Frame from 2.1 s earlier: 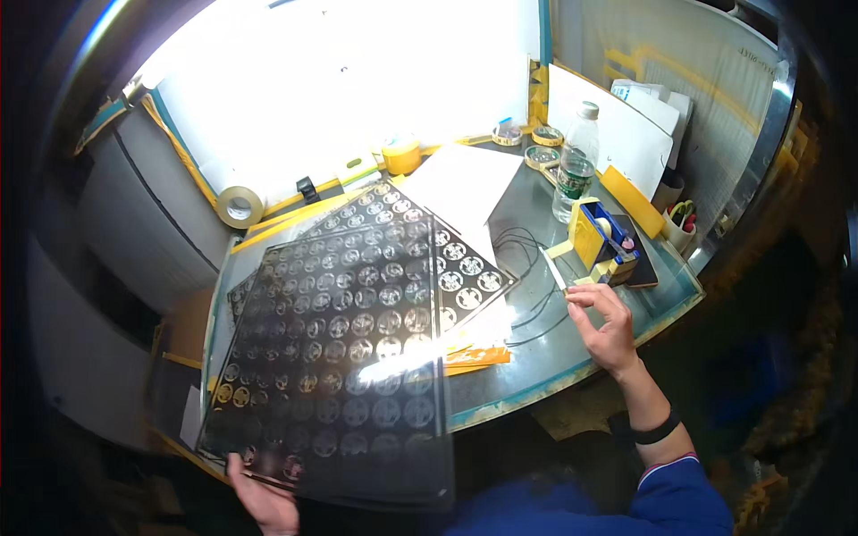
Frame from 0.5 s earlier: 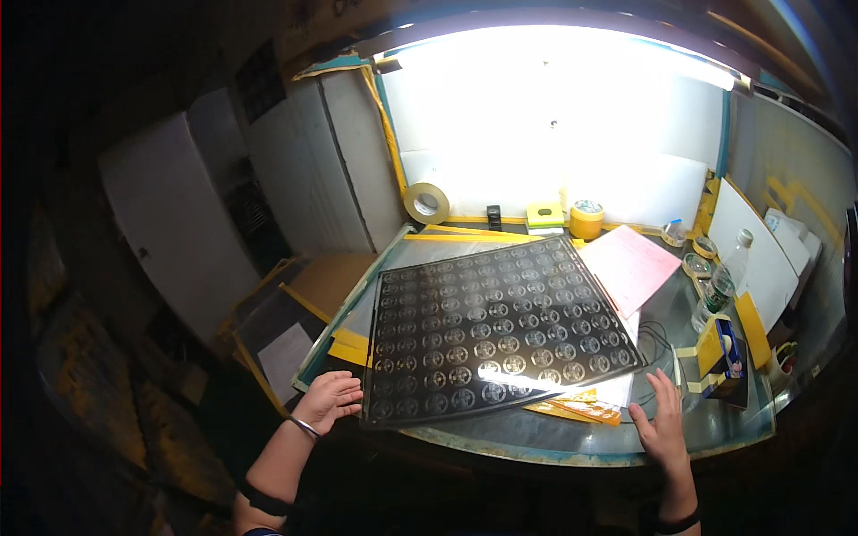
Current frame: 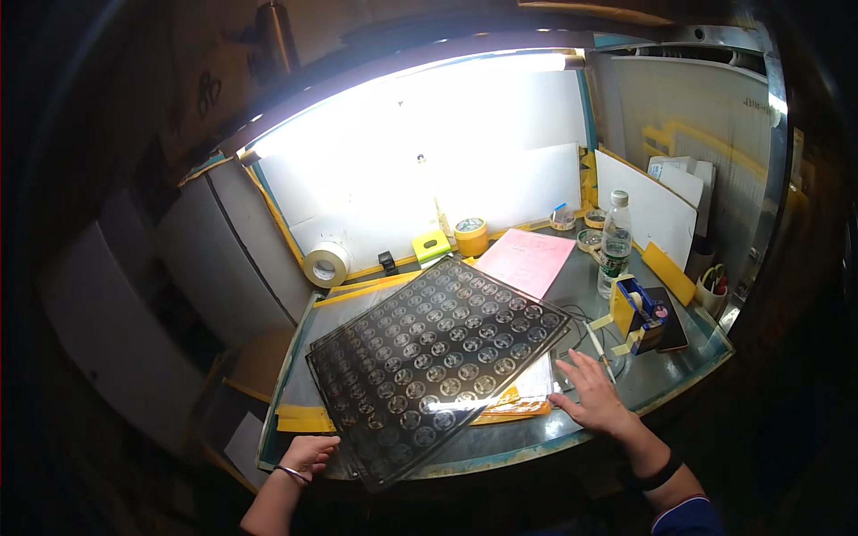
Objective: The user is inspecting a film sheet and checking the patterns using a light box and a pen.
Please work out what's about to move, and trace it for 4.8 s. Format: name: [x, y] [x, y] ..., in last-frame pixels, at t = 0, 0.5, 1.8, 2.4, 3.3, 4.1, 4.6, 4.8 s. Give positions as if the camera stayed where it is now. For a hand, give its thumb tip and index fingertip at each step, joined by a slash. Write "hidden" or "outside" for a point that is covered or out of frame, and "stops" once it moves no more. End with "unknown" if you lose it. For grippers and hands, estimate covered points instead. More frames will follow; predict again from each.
black patterned film sheet: [429, 359] [433, 354] [419, 401] [397, 253] [386, 275] [396, 296] [438, 332] [448, 350]
black patterned film sheet: [436, 355] [439, 349] [427, 391] [414, 243] [418, 251] [427, 279] [465, 316] [479, 336]
left hand: [338, 437]/[332, 444] [358, 428]/[347, 421] [310, 488]/[312, 470] [297, 407]/[296, 399] [272, 381]/[271, 375] [283, 386]/[283, 386] [305, 424]/[315, 426] [268, 394]/[297, 396]
right hand: [551, 399]/[562, 361] [551, 396]/[561, 362] [578, 383]/[568, 386] [578, 306]/[570, 292] [584, 275]/[582, 269] [576, 304]/[573, 287] [595, 341]/[581, 324] [601, 347]/[589, 341]

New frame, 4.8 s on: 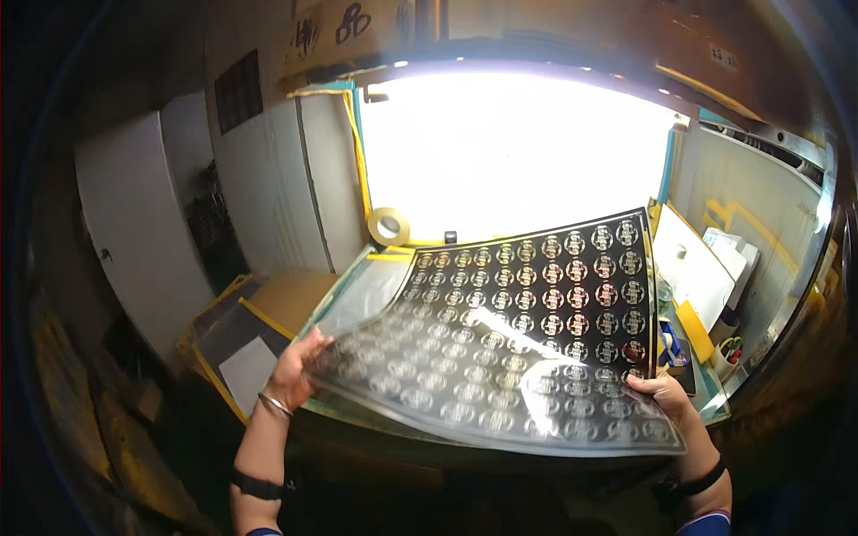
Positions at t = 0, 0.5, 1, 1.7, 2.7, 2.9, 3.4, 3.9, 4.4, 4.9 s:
black patterned film sheet: [516, 335] [562, 280] [539, 281] [514, 325] [538, 387] [545, 363] [539, 367] [547, 371] [568, 362] [494, 324]
black patterned film sheet: [516, 335] [560, 280] [537, 280] [514, 324] [538, 389] [545, 364] [539, 367] [547, 370] [568, 362] [501, 323]
clear plastic sleeve with yellow edges: [369, 295] [399, 319] [386, 316] [364, 236] [384, 242] [378, 254] [379, 263] [394, 268] [416, 277] [473, 297]
left hand: [316, 324]/[344, 334] [441, 382]/[445, 367] [430, 380]/[426, 380] [345, 347]/[347, 333] [356, 268]/[337, 269] [330, 322]/[323, 312] [329, 327]/[326, 327] [379, 359]/[375, 345] [414, 352]/[402, 356] [493, 376]/[493, 377]
right hand: [634, 375]/[625, 368] [654, 374]/[636, 385] [659, 379]/[637, 391] [653, 392]/[638, 384] [699, 444]/[685, 424] [677, 430]/[671, 411] [657, 429]/[652, 410] [647, 422]/[642, 404] [641, 423]/[634, 405] [550, 372]/[546, 362]

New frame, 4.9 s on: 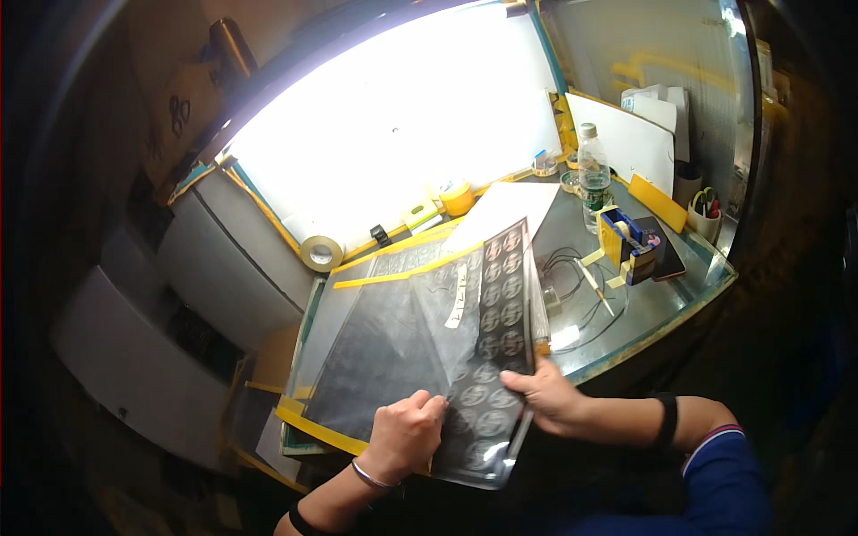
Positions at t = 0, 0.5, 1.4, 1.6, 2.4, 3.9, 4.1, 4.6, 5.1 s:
black patterned film sheet: [429, 355] [405, 361] [411, 368] [400, 363] [389, 368] [371, 376] [371, 366] stops
black patterned film sheet: [429, 355] [405, 361] hidden hidden hidden hidden hidden hidden hidden
clear plastic sleeve with yellow edges: [382, 355] [398, 361] [405, 368] [396, 363] [389, 368] [371, 376] [376, 365] stops
pink paper form: [507, 212] [507, 212] [507, 212] [507, 212] [514, 223] [519, 384] [532, 370] [549, 328] [548, 325]
left hand: [440, 409]/[439, 411] [446, 419]/[444, 417] [455, 476]/[462, 424] [427, 460]/[450, 430] [390, 471]/[414, 450] [485, 476]/[485, 458] [462, 476]/[439, 435] [446, 457]/[433, 434] [430, 442]/[427, 431]
right hand: [500, 373]/[498, 360] [456, 419]/[454, 445] [544, 321]/[549, 307] [541, 301]/[544, 288] [519, 267]/[522, 257] [568, 411]/[561, 413] [579, 398]/[573, 395] [614, 370]/[607, 357] [622, 370]/[616, 350]

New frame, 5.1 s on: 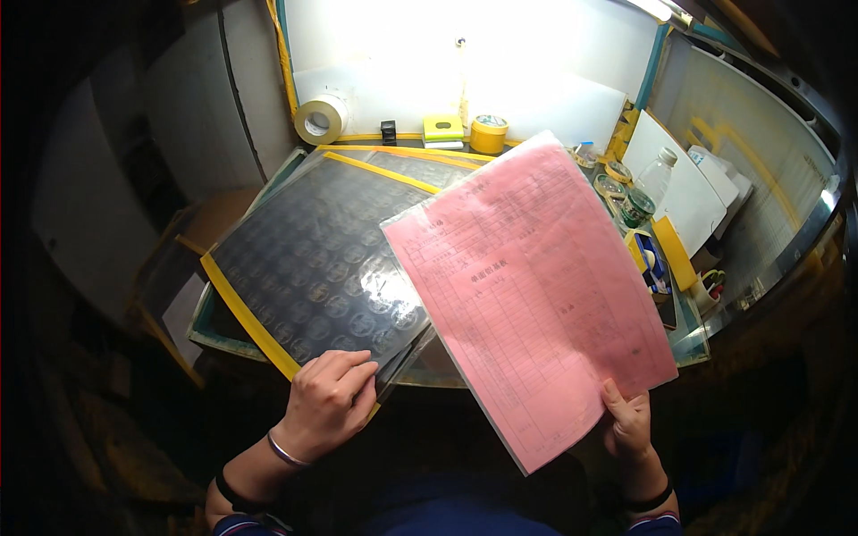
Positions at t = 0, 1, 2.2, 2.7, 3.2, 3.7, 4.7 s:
black patterned film sheet: [328, 261] [331, 270] [331, 270] [368, 290] [342, 276] [324, 273] [253, 301]
clear plastic sleeve with yellow edges: [328, 261] [333, 270] [327, 267] [359, 280] [331, 267] [316, 270] [261, 297]
pink paper form: [530, 295] [518, 393] [459, 364] [331, 233] [316, 223] [311, 223] [264, 252]
left hand: [369, 381]/[371, 367] [318, 364]/[320, 358] [330, 383]/[331, 378] [398, 466]/[409, 452] [225, 388]/[234, 378] [281, 350]/[320, 389] [190, 351]/[192, 346]
right hand: [605, 384]/[605, 361] [621, 383]/[593, 377] [572, 392]/[548, 383] [509, 367]/[495, 336] [556, 324]/[549, 312] [554, 330]/[546, 320] [585, 318]/[579, 310]

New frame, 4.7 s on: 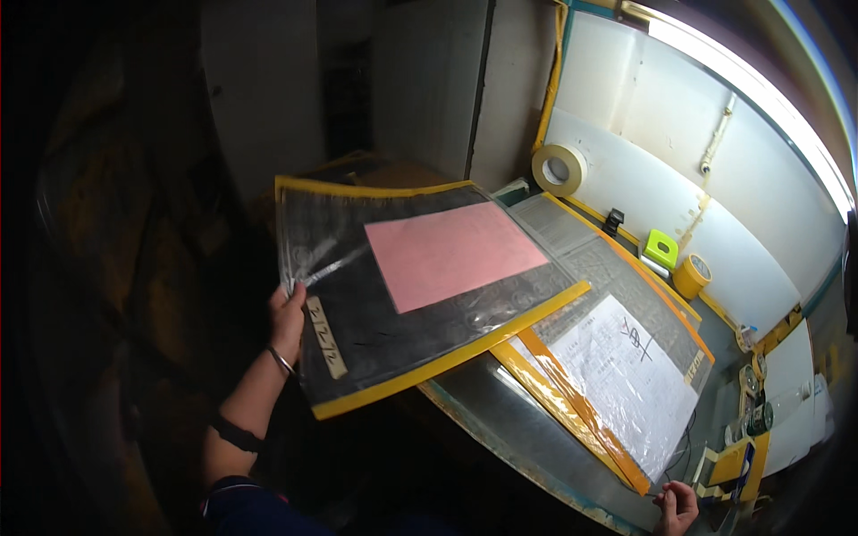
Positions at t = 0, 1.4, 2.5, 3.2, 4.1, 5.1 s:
clear plastic sleeve with yellow edges: [409, 288] [325, 233] hidden hidden hidden hidden
pink paper form: [449, 255] [344, 231] hidden hidden [382, 239] [382, 239]
orange-edged sleeve with film and white form: [617, 362] [617, 362] [633, 344] [596, 359] [566, 360] [575, 359]
yellow-edged sleeve with gray film and white form: [556, 234] [556, 234] [572, 335] [543, 345] [472, 347] [373, 119]
left hand: [300, 281]/[305, 277] [292, 277]/[292, 272] [538, 397]/[574, 388] [495, 415]/[525, 419] [401, 391]/[425, 397] [237, 161]/[243, 163]
right hand: [669, 494]/[670, 484] [662, 489]/[664, 481] [633, 488]/[658, 467] [612, 497]/[617, 482] [561, 527]/[563, 498] [625, 487]/[628, 477]

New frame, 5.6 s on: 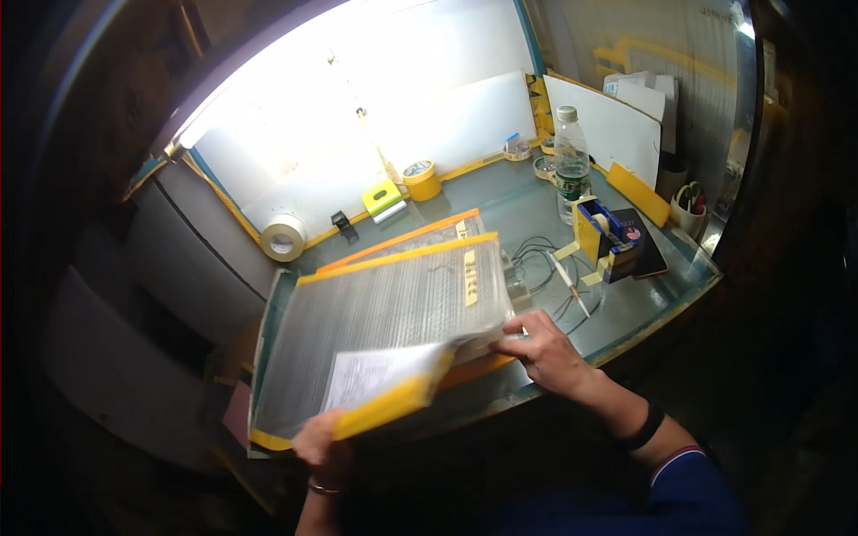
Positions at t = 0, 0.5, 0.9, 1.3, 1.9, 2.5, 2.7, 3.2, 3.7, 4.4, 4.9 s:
orange-edged sleeve with film and white form: [436, 230] [340, 248] stops
yellow-edged sleeve with gray film and white form: [375, 335] [397, 317] [388, 325] [385, 332] [381, 338] [379, 336] [380, 336] [384, 334] stops
left hand: [337, 422]/[336, 412] [408, 403]/[419, 382] [410, 419]/[382, 379] [373, 390]/[357, 370] stops
right hand: [519, 354]/[498, 345] [520, 356]/[508, 338] [533, 348]/[522, 338] [534, 347]/[524, 338] [536, 345]/[528, 335] stops

